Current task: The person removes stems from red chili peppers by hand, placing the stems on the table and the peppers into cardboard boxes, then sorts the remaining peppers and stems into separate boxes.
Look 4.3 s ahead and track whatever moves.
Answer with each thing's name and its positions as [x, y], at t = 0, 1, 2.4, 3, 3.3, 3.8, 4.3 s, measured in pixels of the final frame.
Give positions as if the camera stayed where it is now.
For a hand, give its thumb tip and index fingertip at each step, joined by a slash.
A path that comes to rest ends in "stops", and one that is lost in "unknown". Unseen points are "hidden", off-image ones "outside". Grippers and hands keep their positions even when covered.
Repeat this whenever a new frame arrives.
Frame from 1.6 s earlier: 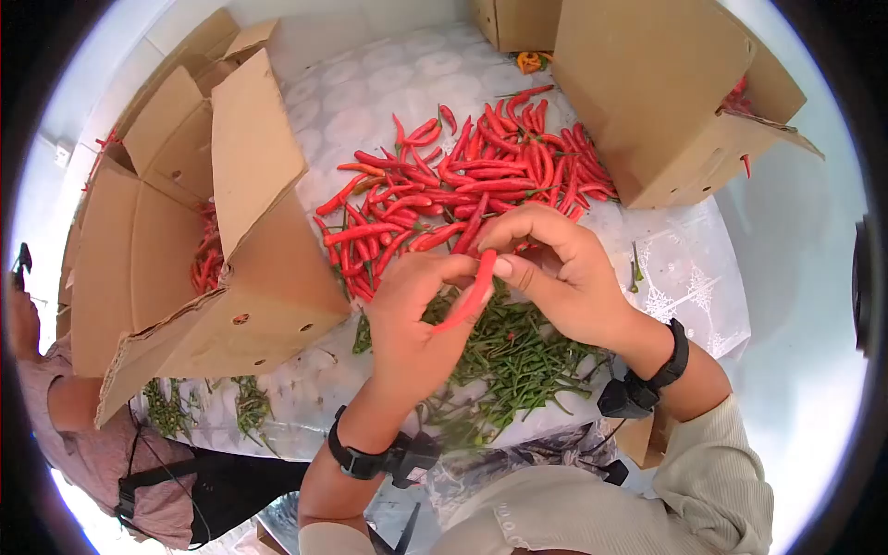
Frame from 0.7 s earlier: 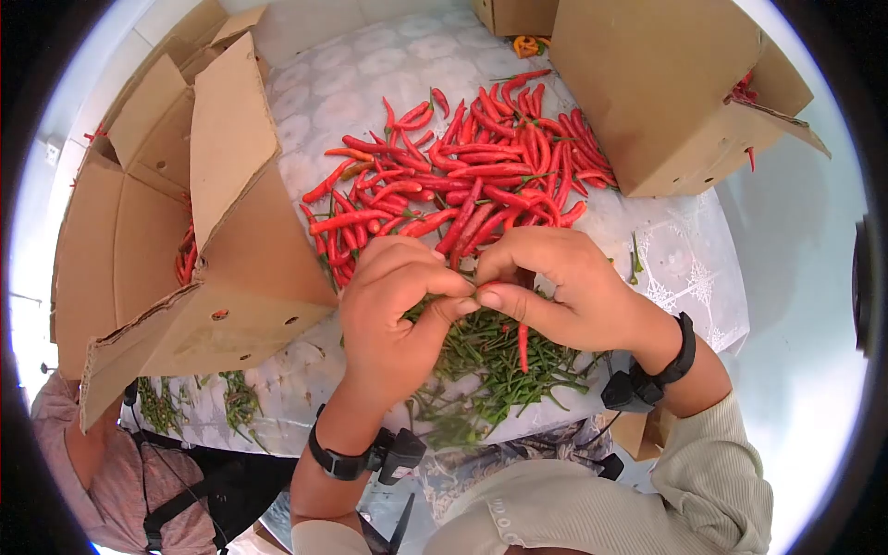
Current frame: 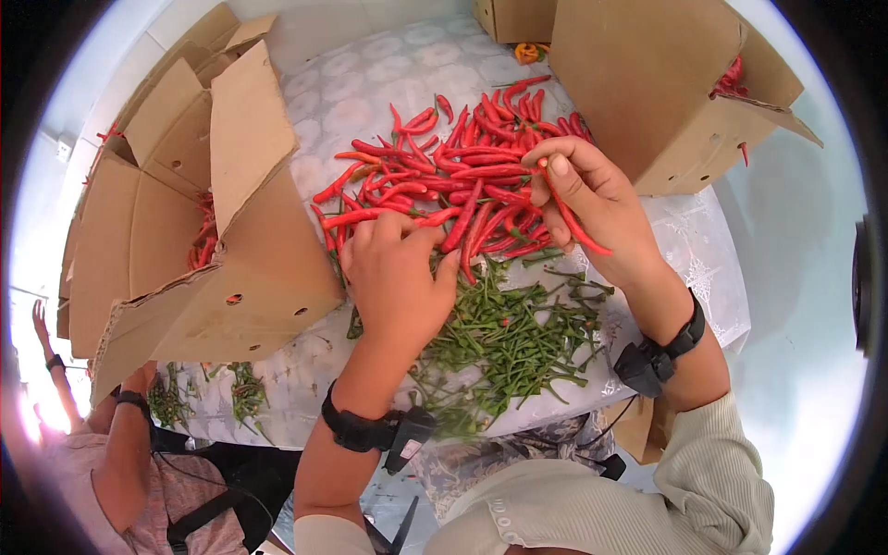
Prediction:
bunch of red chili peppers: [570, 219] [595, 218] [525, 271] [536, 275] [562, 226] [558, 203] [560, 202]
left hand: [446, 253]/[433, 237] [468, 251]/[451, 245] [478, 290]/[462, 280] [505, 324]/[489, 311] [474, 299]/[470, 284] [372, 240]/[372, 203] [498, 286]/[472, 237]
right hand: [552, 158]/[524, 160] [572, 142]/[546, 157] [492, 301]/[491, 270] [518, 312]/[507, 305] [541, 276]/[530, 255] [519, 229]/[531, 214] [514, 220]/[522, 204]

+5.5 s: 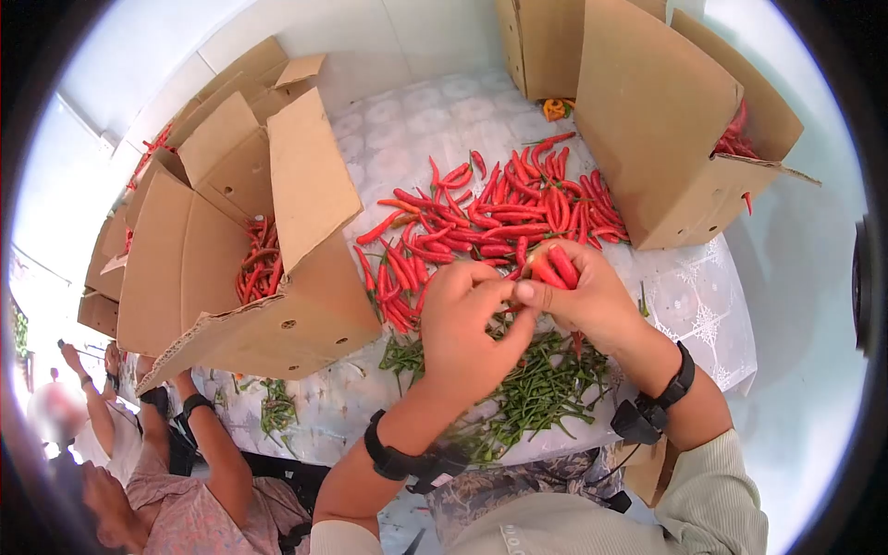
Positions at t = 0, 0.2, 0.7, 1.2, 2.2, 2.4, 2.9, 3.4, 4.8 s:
bunch of red chili peppers: [555, 269] [590, 236] [596, 230] [552, 287] [540, 375] [539, 346] [534, 393] hidden hidden
red chili pepper: hidden hidden hidden [506, 316] [520, 388] [524, 356] hidden hidden hidden
left hand: [521, 308]/[515, 290] [448, 265]/[449, 247] [444, 268]/[440, 251] [507, 320]/[495, 300] [508, 388]/[499, 374] [512, 358]/[506, 344] [499, 401]/[494, 389] [502, 355]/[499, 348] [411, 279]/[384, 238]
right hand: [517, 290]/[533, 277] [562, 229]/[561, 231] [571, 222]/[563, 218] [511, 327]/[530, 281] [527, 405]/[526, 380] [525, 378]/[525, 346] [515, 431]/[513, 397] unknown

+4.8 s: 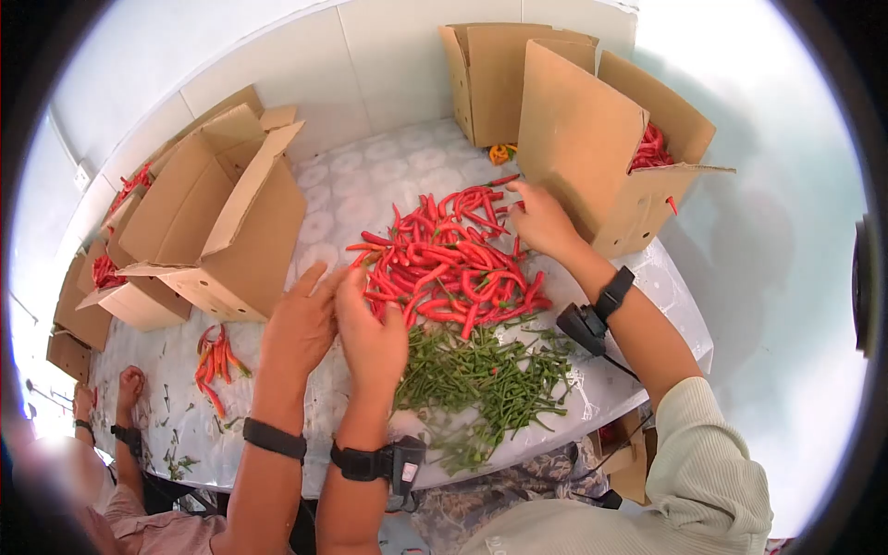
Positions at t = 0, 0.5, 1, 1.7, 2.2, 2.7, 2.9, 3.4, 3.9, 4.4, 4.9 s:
bunch of red chili peppers: hidden hidden [461, 235] [525, 247] [497, 257] [535, 240] [481, 307] [493, 269] [501, 288] [499, 275] [484, 280]
left hand: [388, 306]/[364, 270] [465, 333]/[478, 308] [423, 323]/[425, 312] [458, 329]/[451, 313] [469, 318]/[451, 300] [455, 321]/[445, 309] [470, 320]/[458, 307] [478, 345]/[476, 329] [453, 310]/[434, 292] [427, 302]/[422, 303] [454, 309]/[439, 302]
right hand: [507, 206]/[507, 190] [469, 194]/[472, 192] [468, 235]/[465, 220] [498, 259]/[512, 252] [480, 266]/[482, 266] [500, 246]/[498, 236] [468, 325]/[464, 311] [490, 282]/[495, 267] [489, 304]/[482, 289] [487, 291]/[491, 272] [472, 291]/[480, 274]

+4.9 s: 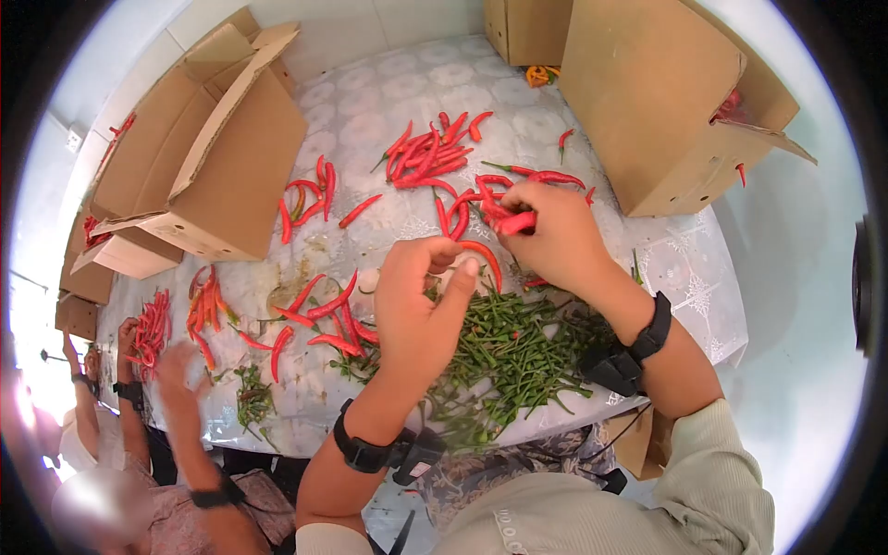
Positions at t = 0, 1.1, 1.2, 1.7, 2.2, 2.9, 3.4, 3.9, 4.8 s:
bunch of red chili peppers: [515, 222] [503, 293] [504, 284] [519, 286] [521, 250] [505, 252] [527, 287] [534, 276] [556, 175]
curved red chili pepper: [487, 254] [487, 254] [487, 254] [487, 254] [487, 254] [457, 249] [482, 267] [496, 284] hidden
left hand: [473, 259]/[455, 248] [471, 276]/[469, 262] [473, 278]/[470, 266] [479, 289]/[477, 281] [470, 284]/[462, 288] [449, 260]/[425, 251] [462, 273]/[448, 265] [473, 301]/[472, 284] [469, 292]/[468, 279]
right hand: [499, 234]/[509, 213] [488, 275]/[483, 242] [498, 275]/[483, 247] [506, 296]/[501, 270] [492, 277]/[502, 262] [487, 262]/[475, 230] [482, 289]/[486, 255] [493, 308]/[505, 279] [542, 190]/[542, 175]

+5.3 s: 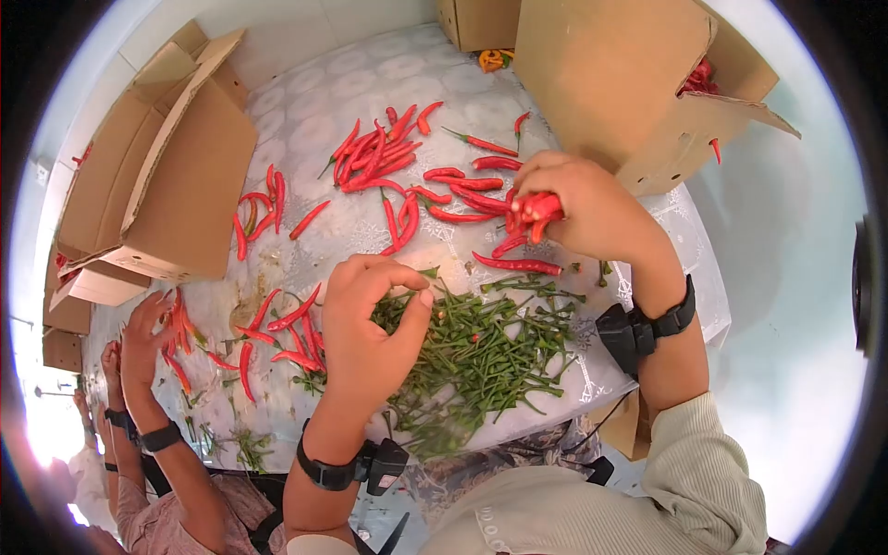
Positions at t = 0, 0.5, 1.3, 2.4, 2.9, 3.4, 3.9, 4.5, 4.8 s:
bunch of red chili peppers: [537, 210] [517, 225] [515, 243] hidden hidden hidden hidden hidden hidden
bunch of red chili peppers: hidden hidden hidden hidden hidden [437, 220] [459, 266] [460, 277] [468, 280]
left hand: [417, 295]/[414, 284] [410, 290]/[406, 283] [410, 290]/[406, 283] [413, 291]/[406, 285] [416, 282]/[403, 280] [428, 280]/[407, 263] [420, 283]/[408, 271] [421, 295]/[412, 285] [430, 304]/[419, 297]
right hand: [545, 226]/[529, 200] [529, 247]/[519, 220] [525, 261]/[523, 237] [484, 92]/[495, 73] [486, 188]/[479, 183] [436, 253]/[434, 231] [443, 287]/[437, 256] [445, 292]/[445, 275] [451, 307]/[446, 288]

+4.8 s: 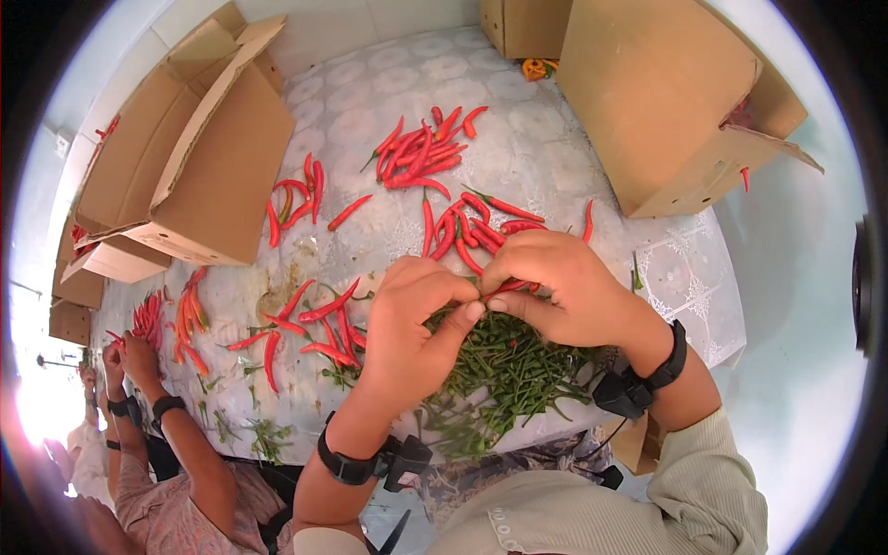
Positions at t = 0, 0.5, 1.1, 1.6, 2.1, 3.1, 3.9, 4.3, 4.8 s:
bunch of red chili peppers: [518, 286] [552, 220] [526, 224] [509, 232] [511, 228] [562, 187] [531, 239] [537, 241] [529, 266]
slender red chili pepper: hidden hidden hidden hidden hidden hidden [488, 241] [483, 240] [520, 263]
left hand: [477, 307]/[468, 299] [470, 319]/[472, 309] [469, 306]/[472, 298] [462, 300]/[463, 292] [463, 299]/[464, 291] [464, 299]/[465, 291] [486, 295]/[471, 277] [473, 286]/[463, 278] [489, 302]/[465, 296]
right hand: [499, 311]/[497, 293] [526, 228]/[526, 217] [520, 231]/[524, 217] [495, 268]/[517, 242] [494, 252]/[503, 232] [538, 206]/[563, 202] [486, 247]/[491, 232] [495, 262]/[491, 244] [481, 305]/[485, 294]

